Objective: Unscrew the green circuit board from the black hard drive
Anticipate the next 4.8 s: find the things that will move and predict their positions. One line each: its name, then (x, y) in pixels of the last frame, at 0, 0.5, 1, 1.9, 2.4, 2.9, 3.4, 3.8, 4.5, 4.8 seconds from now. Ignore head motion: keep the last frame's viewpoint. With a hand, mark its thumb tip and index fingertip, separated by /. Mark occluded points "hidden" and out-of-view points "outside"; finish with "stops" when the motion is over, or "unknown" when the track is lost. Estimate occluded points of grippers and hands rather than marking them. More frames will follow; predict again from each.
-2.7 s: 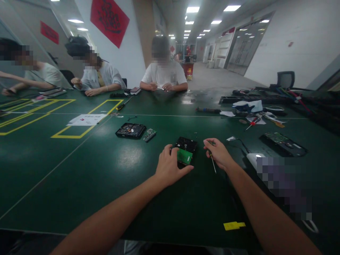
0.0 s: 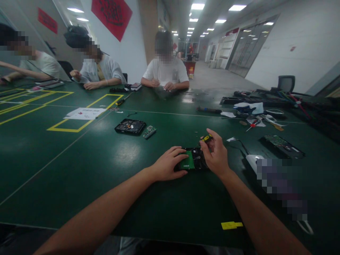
yellow and black screwdriver: (203, 142) (202, 142) (201, 143) (200, 139) (199, 140) (200, 139) (200, 141) (196, 139) stops
left hand: (185, 173)/(191, 157) (187, 172)/(190, 157) (187, 171)/(190, 157) (187, 172)/(190, 157) (188, 173)/(192, 155) (188, 173)/(192, 155) (184, 169)/(185, 154) (181, 171)/(182, 151) stops
right hand: (201, 143)/(206, 129) (201, 144)/(204, 129) (200, 144)/(203, 128) (201, 139)/(205, 123) (198, 141)/(202, 126) (198, 140)/(202, 125) (196, 141)/(200, 127) (196, 139)/(196, 127) (196, 131)/(193, 134) (202, 131)/(192, 132)

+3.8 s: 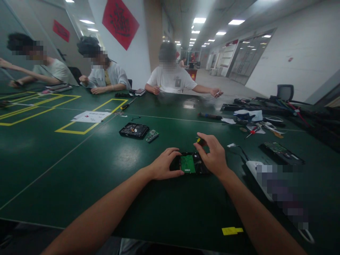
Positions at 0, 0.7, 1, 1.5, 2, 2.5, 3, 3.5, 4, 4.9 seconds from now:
right hand: (197, 144)/(197, 133) (197, 137)/(194, 139) (203, 137)/(194, 137) (196, 138)/(197, 138) (193, 139)/(202, 139) (190, 136)/(196, 140) (194, 142)/(196, 139) (199, 144)/(194, 142) (199, 146)/(194, 141) (195, 139)/(198, 139)

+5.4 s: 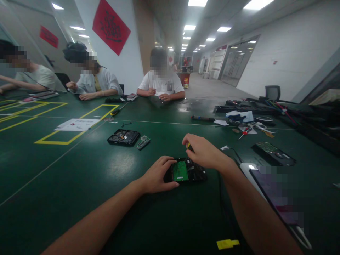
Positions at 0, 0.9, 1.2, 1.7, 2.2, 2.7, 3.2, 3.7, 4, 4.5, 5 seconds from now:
right hand: (189, 149)/(184, 145) (186, 151)/(183, 150) (185, 144)/(190, 146) (187, 149)/(188, 147) (186, 148)/(187, 147) (186, 150)/(185, 150) (188, 148)/(189, 147) stops

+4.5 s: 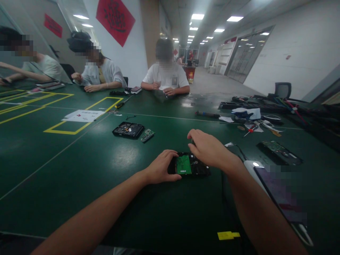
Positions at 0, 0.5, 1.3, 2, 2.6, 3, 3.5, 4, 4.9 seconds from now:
right hand: (192, 144)/(189, 140) (193, 142)/(191, 142) (194, 144)/(191, 141) (192, 141)/(192, 142) (193, 144)/(191, 140) (191, 143)/(191, 137) (194, 138)/(190, 135) stops

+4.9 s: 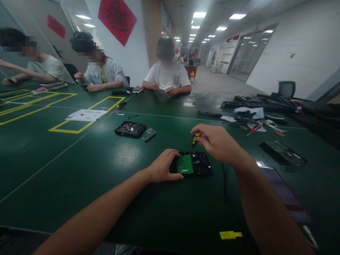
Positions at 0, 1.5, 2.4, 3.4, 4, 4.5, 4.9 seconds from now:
right hand: (198, 137)/(192, 135) (196, 137)/(196, 136) (195, 137)/(193, 136) (192, 136)/(202, 139) (195, 135)/(190, 137) (193, 135)/(190, 137) (194, 136)/(190, 134)

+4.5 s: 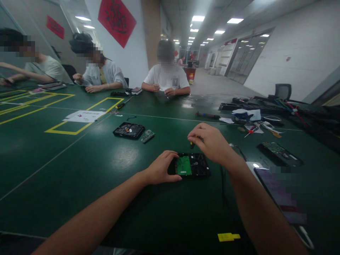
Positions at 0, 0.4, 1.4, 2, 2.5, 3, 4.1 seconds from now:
right hand: (191, 136)/(188, 139) (192, 138)/(188, 135) (197, 137)/(190, 135) (190, 140)/(195, 138) (194, 141)/(190, 140) (196, 137)/(192, 134) (196, 138)/(189, 136)

